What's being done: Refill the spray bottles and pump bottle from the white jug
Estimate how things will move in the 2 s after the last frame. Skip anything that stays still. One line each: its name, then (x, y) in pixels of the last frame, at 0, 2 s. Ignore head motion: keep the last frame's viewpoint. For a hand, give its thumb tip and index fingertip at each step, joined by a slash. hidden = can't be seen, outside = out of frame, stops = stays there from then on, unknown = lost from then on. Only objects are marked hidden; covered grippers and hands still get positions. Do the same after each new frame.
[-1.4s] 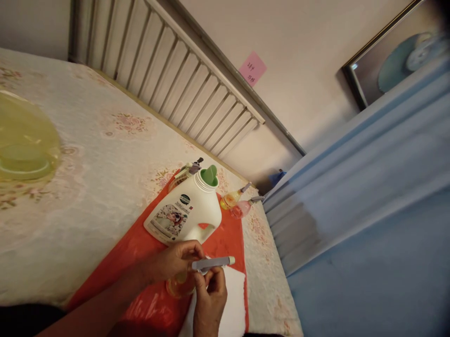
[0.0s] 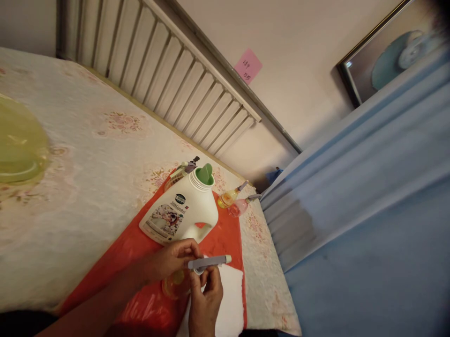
yellow spray bottle with grey trigger head: (183, 280) (245, 230)
right hand: (195, 270)/(199, 283) (239, 232)/(245, 232)

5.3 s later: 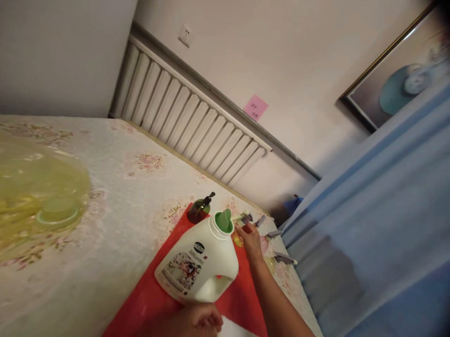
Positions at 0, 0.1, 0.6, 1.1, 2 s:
clear yellowish spray bottle body: (237, 235) (239, 240) (251, 291) outside outside
grey and pale green spray head with tube: (245, 219) (255, 228) (275, 271) (248, 328) (232, 331)
left hand: (220, 332)/(225, 331) (222, 333)/(226, 325) outside/(226, 298) outside/(232, 305) outside/(231, 317)
right hand: (236, 224)/(238, 229) (246, 234)/(248, 239) (268, 283)/(266, 274) outside/(236, 335) outside/(220, 331)

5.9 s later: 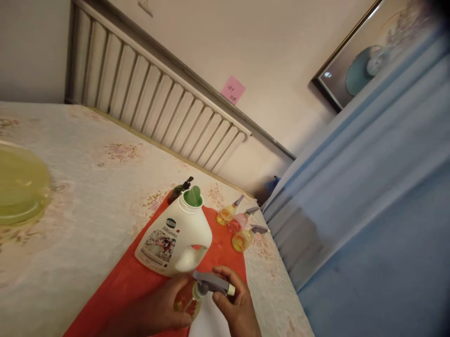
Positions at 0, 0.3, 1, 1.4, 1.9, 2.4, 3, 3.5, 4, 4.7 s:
clear yellowish spray bottle body: (187, 300) (190, 302) (197, 303) (195, 307) (189, 304) (189, 309) hidden hidden (193, 298) (194, 304)
grey and pale green spray head with tube: (211, 284) (212, 280) (216, 281) (218, 285) (207, 286) (206, 286) (208, 280) (214, 274) (214, 273) (201, 286)
left hand: (187, 319)/(205, 280) (196, 314)/(203, 272) (206, 303)/(201, 274) (206, 303)/(201, 271) (205, 302)/(202, 280) (207, 301)/(202, 281) (205, 299)/(203, 281) (207, 297)/(205, 278) (200, 291)/(201, 279) (200, 305)/(200, 287)
right hand: (212, 293)/(214, 269) (217, 291)/(218, 269) (226, 286)/(217, 277) (235, 287)/(225, 274) (214, 294)/(208, 276) (210, 294)/(206, 281) (207, 289)/(207, 275) (202, 289)/(205, 278) (204, 292)/(200, 280) (219, 275)/(210, 269)

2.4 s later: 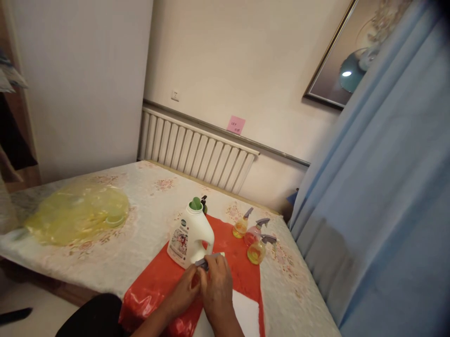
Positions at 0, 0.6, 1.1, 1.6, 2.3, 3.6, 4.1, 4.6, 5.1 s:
grey and pale green spray head with tube: (203, 262) (206, 261) (211, 258) (210, 257) (202, 265) (208, 248) (203, 262) (204, 256) (209, 256)
right hand: (206, 269)/(202, 259) (206, 268)/(205, 257) (202, 267)/(204, 259) (203, 267)/(200, 259) (215, 260)/(209, 256) (205, 266)/(196, 264) (217, 259)/(212, 255) (201, 257)/(197, 257) (214, 263)/(201, 249)

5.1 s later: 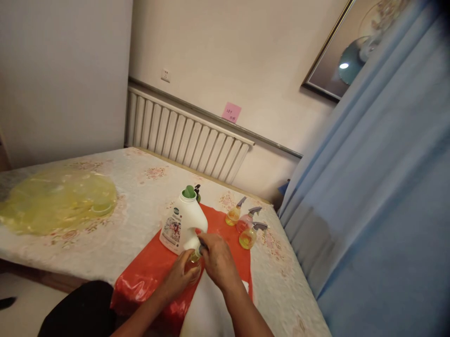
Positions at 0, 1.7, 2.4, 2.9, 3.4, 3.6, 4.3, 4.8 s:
grey and pale green spray head with tube: (202, 243) hidden (234, 262) stops
left hand: (198, 266)/(198, 251) (197, 266)/(196, 252) (196, 275)/(197, 253) (196, 276)/(197, 252) (195, 274)/(195, 251) (194, 270)/(193, 248) (191, 272)/(191, 246) (187, 275)/(189, 250)

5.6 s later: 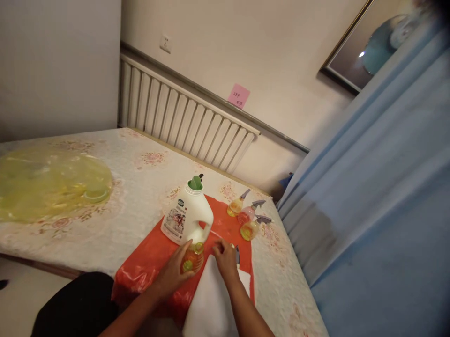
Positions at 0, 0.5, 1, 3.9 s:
white folded cloth: (213, 299) (213, 299) (213, 299) (255, 321)
left hand: (189, 271)/(191, 242) (190, 271)/(188, 241) (185, 281)/(186, 285) outside/(305, 335)
right hand: (216, 243)/(212, 240) (204, 284)/(205, 275) (206, 282)/(207, 274) unknown

